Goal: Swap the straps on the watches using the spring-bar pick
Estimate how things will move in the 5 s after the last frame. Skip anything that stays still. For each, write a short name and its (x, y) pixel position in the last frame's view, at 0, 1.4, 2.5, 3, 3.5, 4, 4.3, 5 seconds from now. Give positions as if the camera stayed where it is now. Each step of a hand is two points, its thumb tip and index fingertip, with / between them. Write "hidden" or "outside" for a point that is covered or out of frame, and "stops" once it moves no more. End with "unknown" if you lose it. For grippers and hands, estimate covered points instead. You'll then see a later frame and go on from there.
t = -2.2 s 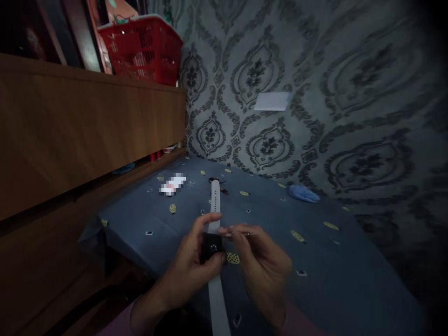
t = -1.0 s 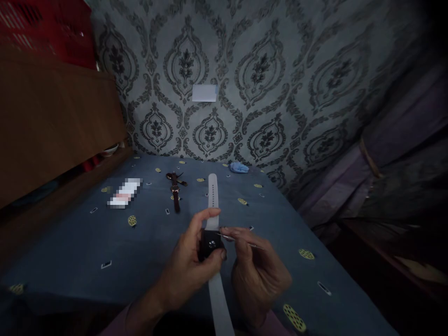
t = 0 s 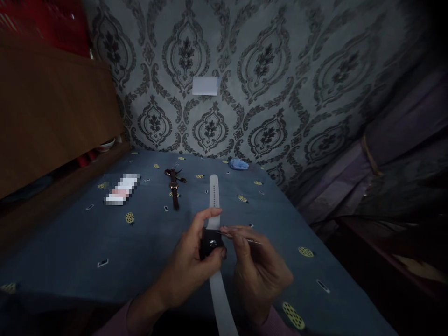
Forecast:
black smartwatch with white strap: (212, 243) (196, 235) stops
thin metal spring-bar pick: (239, 237) (220, 218) (220, 222) (213, 231) stops
left hand: (223, 252)/(220, 212) (207, 237)/(200, 213) (204, 239)/(201, 212) (204, 241)/(203, 214) stops
right hand: (233, 231)/(226, 236) (221, 208)/(219, 218) (218, 222)/(221, 219) (214, 226)/(207, 230) (211, 226)/(209, 234) (209, 227)/(206, 234) stops

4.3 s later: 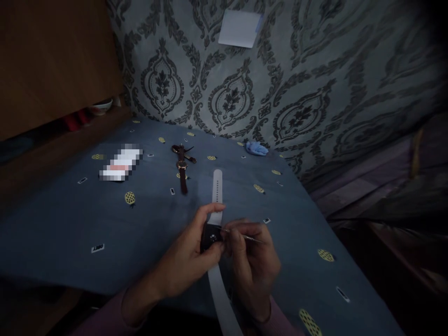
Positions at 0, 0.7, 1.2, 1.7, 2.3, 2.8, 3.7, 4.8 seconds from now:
thin metal spring-bar pick: (241, 236) (242, 234) (240, 235) (243, 235) (241, 235) (342, 285) outside outside
left hand: (222, 245)/(222, 209) (220, 244)/(221, 208) (218, 244)/(220, 209) (218, 246)/(220, 208) (218, 245)/(220, 208) (298, 288)/(288, 225) outside/(308, 280) (289, 325)/(287, 259)
right hand: (234, 228)/(230, 236) (230, 226)/(228, 238) (226, 226)/(223, 236) (231, 227)/(229, 238) (228, 227)/(227, 239) (327, 265)/(315, 280) outside (326, 328)/outside

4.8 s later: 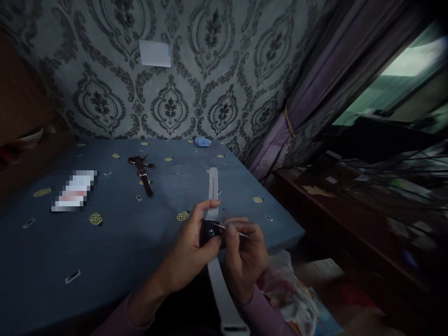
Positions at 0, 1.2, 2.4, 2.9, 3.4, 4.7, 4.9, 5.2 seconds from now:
black smartwatch with white strap: (211, 232) (194, 227) (185, 217) (208, 165) (203, 172) stops
round watch with brown leather strap: (143, 175) (143, 175) (143, 175) (143, 175) (144, 174) (163, 187) (163, 190) (164, 191)
thin metal spring-bar pick: (233, 231) (217, 221) (220, 197) (243, 180) (197, 174) (175, 175) (179, 172) (182, 169)
left hand: (222, 236)/(217, 204) (202, 227)/(199, 201) (189, 215)/(192, 200) (216, 168)/(213, 167) (150, 169)/(145, 165) (167, 189)/(167, 185) (168, 192)/(168, 191) (170, 197)/(160, 195)
right hand: (232, 225)/(227, 235) (207, 215)/(205, 223) (216, 191)/(214, 201) (237, 172)/(234, 183) (193, 167)/(195, 178) (173, 172)/(173, 183) (177, 168)/(176, 176) (180, 166)/(182, 173)

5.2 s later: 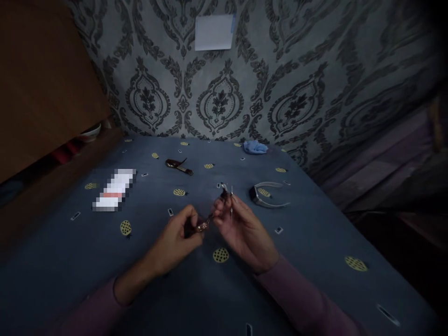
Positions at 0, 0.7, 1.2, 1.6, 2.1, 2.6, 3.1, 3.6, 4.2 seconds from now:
round watch with brown leather strap: (200, 226) (205, 230) (196, 231) (191, 232) (190, 226) (187, 224) stops
thin metal spring-bar pick: (232, 202) (239, 210) (237, 201) (233, 206) (228, 209) (230, 215) (235, 202) (233, 204) (222, 205)
left hand: (206, 235)/(193, 228) (217, 229)/(210, 230) (208, 241)/(208, 229) (203, 236)/(205, 228) (200, 242)/(199, 221) (197, 236)/(197, 219) (196, 236)/(195, 217) stops
right hand: (230, 196)/(230, 205) (231, 195)/(234, 206) (236, 196)/(236, 210) (231, 199)/(229, 217) (226, 204)/(216, 215) (228, 210)/(217, 220) (232, 200)/(222, 207) (232, 203)/(222, 211) (227, 205)/(226, 206)

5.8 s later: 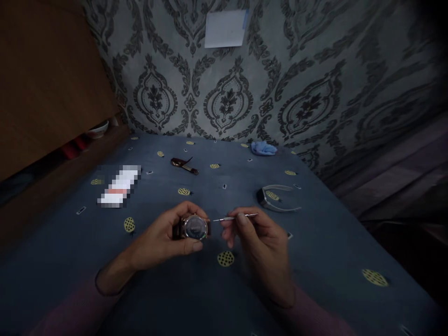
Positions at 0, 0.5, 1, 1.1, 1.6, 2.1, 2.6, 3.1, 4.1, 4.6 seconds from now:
black smartwatch with white strap: (261, 198) (261, 198) (262, 194) (263, 194) (200, 201) (196, 204) stops
thin metal spring-bar pick: (234, 217) (233, 218) (266, 197) (266, 195) (215, 191) (232, 211) (230, 212) (232, 213) (227, 217) (215, 224)
right hand: (235, 211)/(228, 216) (234, 213)/(227, 219) (260, 196)/(264, 204) (262, 198)/(265, 204) (206, 199)/(211, 210) (235, 203)/(226, 212) (232, 205)/(224, 212) (235, 206)/(225, 213) (231, 210)/(221, 219) (219, 224)/(216, 231)

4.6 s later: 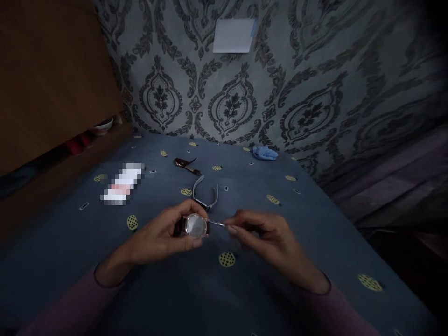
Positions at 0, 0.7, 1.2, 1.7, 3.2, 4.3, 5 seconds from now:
round watch with brown leather strap: (196, 226) (201, 239) (199, 238) (202, 239) (203, 242) (198, 239) (199, 235)
thin metal spring-bar pick: (221, 225) (219, 238) (218, 237) (221, 238) (218, 239) (218, 238) (232, 229)
left hand: (207, 245)/(206, 226) (208, 257)/(211, 239) (206, 253)/(207, 241) (208, 254)/(212, 241) (201, 248)/(210, 242) (203, 251)/(206, 241) (209, 250)/(209, 234)
right hand: (226, 225)/(222, 231) (222, 239)/(230, 246) (217, 237)/(223, 247) (220, 239)/(229, 257) (215, 239)/(225, 256) (220, 236)/(221, 249) (232, 223)/(224, 230)

